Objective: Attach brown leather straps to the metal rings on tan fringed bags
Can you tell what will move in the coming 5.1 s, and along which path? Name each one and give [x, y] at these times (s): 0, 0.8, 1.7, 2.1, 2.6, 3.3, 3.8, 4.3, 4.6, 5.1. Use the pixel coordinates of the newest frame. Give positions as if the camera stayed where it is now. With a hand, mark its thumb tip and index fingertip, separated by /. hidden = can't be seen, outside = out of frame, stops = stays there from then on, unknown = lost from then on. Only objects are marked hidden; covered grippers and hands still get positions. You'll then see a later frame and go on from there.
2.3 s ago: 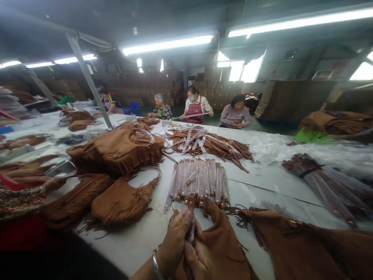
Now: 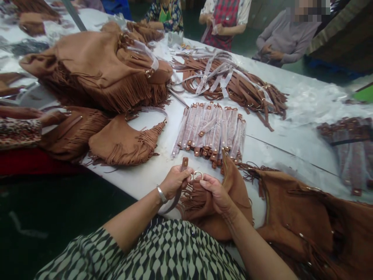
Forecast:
tan fringed bag with metal rings: [217, 208] [217, 218] [224, 215] [227, 210] [229, 207] [227, 206] [220, 209] stops
plastic-wrapped brown leather strap: [177, 194] [177, 208] [160, 219] [165, 216] [164, 209] [157, 212] [174, 208] [156, 218] [156, 218] [181, 210]
left hand: [195, 168]/[192, 176] [199, 188]/[195, 189] [195, 191]/[184, 196] [197, 190]/[186, 195] [187, 180]/[187, 186] [180, 186]/[181, 198] [190, 199]/[193, 206] [208, 229]/[201, 226] [207, 226]/[204, 225] [198, 200]/[198, 207]
right hand: [202, 183]/[200, 180] [202, 197]/[200, 195] [186, 204]/[190, 194] [192, 203]/[191, 196] [196, 193]/[196, 198] [192, 200]/[192, 193] [210, 190]/[207, 187] [221, 193]/[219, 188] [221, 190]/[218, 187] [212, 193]/[210, 188]

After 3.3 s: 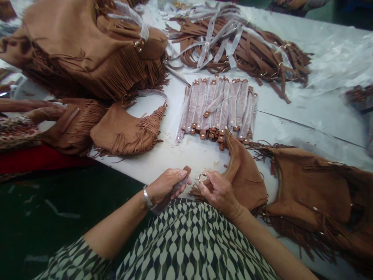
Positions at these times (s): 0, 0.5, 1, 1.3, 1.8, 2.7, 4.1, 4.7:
tan fringed bag with metal rings: [239, 187] [230, 191] [230, 188] [229, 188] [233, 189] [243, 189] stops
plastic-wrapped brown leather strap: [166, 198] [184, 193] [167, 202] [167, 202] [191, 194] [188, 196] [177, 196] [171, 196]
left hand: [187, 171]/[190, 183] [199, 183]/[203, 189] [220, 210]/[213, 207] [218, 207]/[215, 206] [208, 184]/[209, 191] [200, 186]/[196, 192] [200, 188]/[192, 187] [196, 195]/[192, 194]
right hand: [202, 184]/[201, 177] [220, 172]/[216, 170] [233, 175]/[230, 170] [232, 172]/[228, 169] [222, 175]/[220, 171] [212, 186]/[212, 180] [206, 186]/[209, 185] [206, 188]/[209, 187]

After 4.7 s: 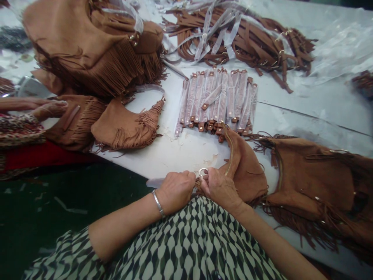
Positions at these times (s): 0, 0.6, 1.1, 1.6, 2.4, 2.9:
plastic-wrapped brown leather strap: [169, 185] [185, 183] [186, 184] [187, 184] [171, 189] [182, 190]
left hand: [193, 183]/[190, 183] [195, 184]/[191, 184] [195, 186]/[191, 186] [195, 188]/[192, 188] [196, 189]/[195, 188] [196, 190]/[194, 191]
right hand: [204, 178]/[207, 177] [204, 179]/[207, 178] [203, 181]/[207, 179] [204, 182]/[208, 181] [206, 184]/[210, 183] [205, 186]/[209, 185]

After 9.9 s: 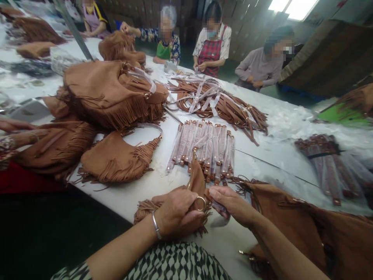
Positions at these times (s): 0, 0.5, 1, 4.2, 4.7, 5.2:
tan fringed bag with metal rings: [184, 206] [182, 196] [179, 196] hidden hidden [208, 246]
plastic-wrapped brown leather strap: [221, 214] [217, 209] [219, 216] hidden hidden [246, 201]
right hand: [210, 189]/[214, 203] [205, 185]/[212, 198] [206, 195]/[211, 210] unknown

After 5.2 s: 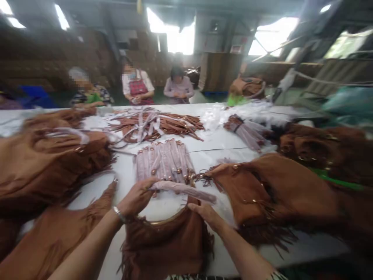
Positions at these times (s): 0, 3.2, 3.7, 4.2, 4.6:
tan fringed bag with metal rings: [168, 247] [150, 202] [167, 223] [154, 235] [127, 258]
plastic-wrapped brown leather strap: [182, 189] [139, 191] [141, 183] [136, 204] [109, 239]
left hand: [154, 188]/[159, 188] [146, 213]/[151, 210] [144, 195]/[144, 203] [136, 199]/[137, 203] [109, 227]/[107, 239]
right hand: [187, 204]/[187, 196] [157, 194]/[153, 204] [173, 184]/[176, 180] [160, 201]/[160, 204] [134, 227]/[134, 231]

